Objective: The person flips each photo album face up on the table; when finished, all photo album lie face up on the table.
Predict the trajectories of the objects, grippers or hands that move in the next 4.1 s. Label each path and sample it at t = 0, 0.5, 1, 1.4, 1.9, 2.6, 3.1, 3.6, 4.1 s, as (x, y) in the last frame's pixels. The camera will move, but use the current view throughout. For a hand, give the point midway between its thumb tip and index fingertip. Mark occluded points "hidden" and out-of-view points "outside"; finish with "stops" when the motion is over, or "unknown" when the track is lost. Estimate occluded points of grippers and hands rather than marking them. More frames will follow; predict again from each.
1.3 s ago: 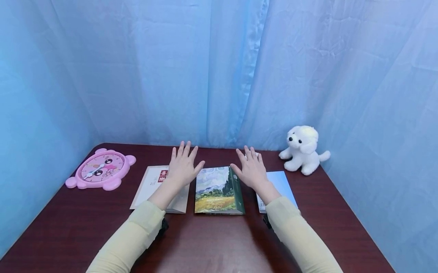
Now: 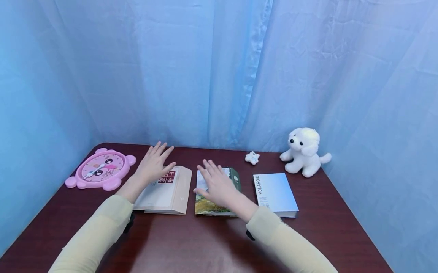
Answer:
beige photo album with red characters: (162, 190) (162, 190) (162, 190) (162, 189) (164, 185) (165, 183) (166, 178) (170, 166) (169, 161)
left hand: (179, 155) (181, 164) (185, 170) (185, 168) (182, 160) (180, 154) (179, 149) (177, 139) (172, 136)
right hand: (201, 177) (188, 199) (185, 202) (186, 200) (186, 192) (181, 185) (179, 178) (178, 172) (175, 176)

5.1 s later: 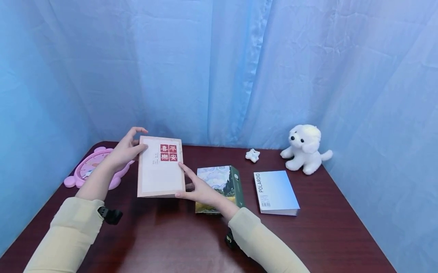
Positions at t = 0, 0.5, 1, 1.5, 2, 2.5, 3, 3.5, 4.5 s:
beige photo album with red characters: (161, 167) (158, 175) (158, 184) (158, 187) stops
left hand: (152, 137) (152, 151) (155, 164) (154, 170) (151, 173) (155, 167) (180, 164) (206, 165) (229, 170)
right hand: (182, 178) (180, 189) (181, 200) (180, 207) (180, 210) (188, 206) (207, 199) (228, 195) (240, 198)

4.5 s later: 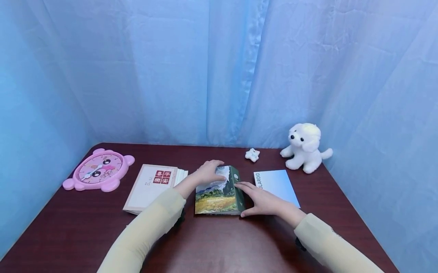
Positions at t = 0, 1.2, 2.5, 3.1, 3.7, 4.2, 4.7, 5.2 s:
green photo album with landscape painting: (220, 190) (220, 188) (225, 180) (229, 188) (229, 189) (224, 190) (214, 190) (215, 190)
left hand: (229, 170) (230, 166) (223, 151) (219, 160) (219, 170) (216, 172) (207, 173) (209, 168)
right hand: (239, 198) (238, 192) (226, 180) (223, 195) (232, 202) (229, 202) (220, 202) (230, 194)

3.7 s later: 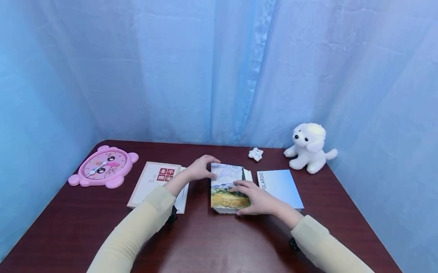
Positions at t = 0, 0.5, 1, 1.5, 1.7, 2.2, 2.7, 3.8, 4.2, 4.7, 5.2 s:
green photo album with landscape painting: (232, 188) (227, 189) (218, 188) stops
blue Polaroid photo album: (280, 191) (280, 191) (280, 191) (280, 191) (280, 191) (280, 191) (280, 191) (279, 190) (277, 186) (272, 183) (266, 183)
left hand: (223, 169) (220, 171) (210, 171) (213, 167) (220, 167) (248, 176) (263, 188) (263, 192) (263, 190) (264, 183) (264, 171)
right hand: (235, 201) (232, 201) (223, 201) (233, 193) (243, 188) (272, 178) (292, 180) (294, 180) (294, 176) (286, 171) (278, 167)

